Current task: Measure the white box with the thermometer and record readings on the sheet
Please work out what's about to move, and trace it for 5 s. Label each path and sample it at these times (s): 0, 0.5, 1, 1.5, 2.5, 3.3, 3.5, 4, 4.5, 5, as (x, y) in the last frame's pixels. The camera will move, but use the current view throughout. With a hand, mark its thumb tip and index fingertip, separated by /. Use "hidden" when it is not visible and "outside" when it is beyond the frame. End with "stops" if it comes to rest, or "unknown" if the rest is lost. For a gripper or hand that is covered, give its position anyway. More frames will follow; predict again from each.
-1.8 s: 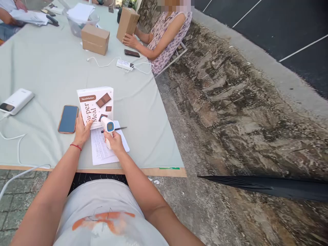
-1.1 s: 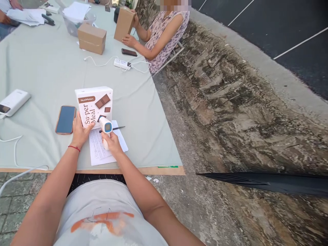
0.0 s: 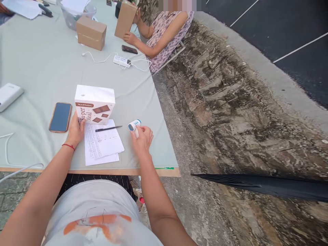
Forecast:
black pen: (108, 128) (105, 132) (116, 144) (115, 144) (114, 145) stops
left hand: (83, 120)/(82, 110) (87, 124)/(81, 111) (95, 132)/(76, 114) (99, 141)/(86, 117) (99, 161)/(99, 151) stops
right hand: (131, 132)/(133, 127) (117, 135)/(115, 135) (122, 141)/(121, 138) (119, 142)/(119, 138) (114, 142)/(111, 139) (105, 142)/(106, 142) stops

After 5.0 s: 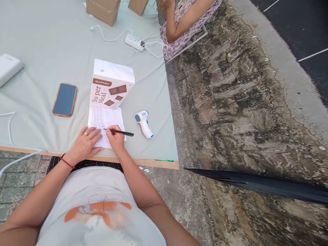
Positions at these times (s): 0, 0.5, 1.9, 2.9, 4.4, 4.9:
white Super Meal box: (111, 84) (111, 84) (111, 84) (108, 84) hidden (99, 90)
white and blue infrared thermometer: (143, 123) (143, 123) (143, 123) (143, 123) (131, 116) (115, 114)
black pen: (119, 131) (119, 132) (121, 134) (128, 133) stops
left hand: (101, 146)/(101, 137) (101, 146)/(101, 136) (101, 146)/(100, 137) (97, 113)/(87, 96) unknown
right hand: (108, 130)/(108, 131) (108, 129)/(108, 130) (116, 127)/(112, 124) (110, 115)/(115, 103) (130, 122)/(128, 126) (114, 119)/(112, 122)

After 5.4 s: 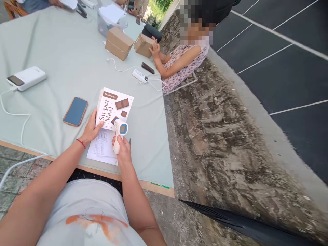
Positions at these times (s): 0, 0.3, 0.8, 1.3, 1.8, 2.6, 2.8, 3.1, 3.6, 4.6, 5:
white and blue infrared thermometer: (120, 131) (117, 136) (117, 134) (121, 130) (123, 131) (151, 133) (146, 137) (147, 142) stops
black pen: (130, 143) (130, 143) (130, 143) (130, 143) (130, 143) (130, 143) (130, 143) (134, 149) (136, 150) (125, 150) (122, 150)
right hand: (118, 135)/(116, 138) (114, 139)/(112, 140) (110, 139)/(108, 139) (111, 135)/(109, 136) (111, 135)/(110, 135) (139, 138)/(144, 136) (139, 142)/(144, 139) (128, 145)/(129, 140) (131, 146)/(130, 142) (111, 146)/(109, 146) (109, 146)/(108, 146)

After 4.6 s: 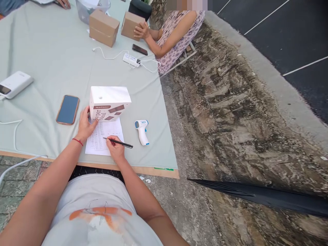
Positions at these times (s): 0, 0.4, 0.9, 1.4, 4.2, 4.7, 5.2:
white and blue infrared thermometer: (142, 131) (142, 131) (142, 131) (142, 131) (136, 126) (134, 122) (114, 125)
black pen: (119, 142) (117, 142) (118, 142) (117, 142) (128, 134) stops
left hand: (99, 120)/(90, 106) (98, 120)/(91, 106) (98, 120)/(91, 106) (97, 120)/(91, 106) (93, 115)/(90, 107) (95, 114)/(92, 108) unknown
right hand: (107, 140)/(106, 140) (106, 140)/(105, 140) (106, 140)/(105, 140) (107, 140)/(106, 140) (132, 133)/(138, 129) (128, 129)/(126, 129) (111, 131)/(108, 132)

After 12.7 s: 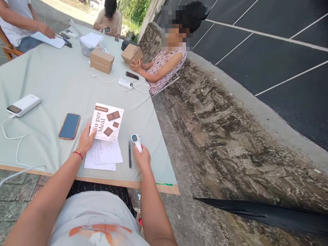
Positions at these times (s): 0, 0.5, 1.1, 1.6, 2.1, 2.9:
white and blue infrared thermometer: (136, 141) (108, 145) (109, 146) (110, 144) stops
left hand: (96, 129)/(94, 122) (96, 132)/(94, 122) (99, 137)/(92, 124) stops
right hand: (134, 147)/(138, 146) (104, 150)/(103, 149) stops

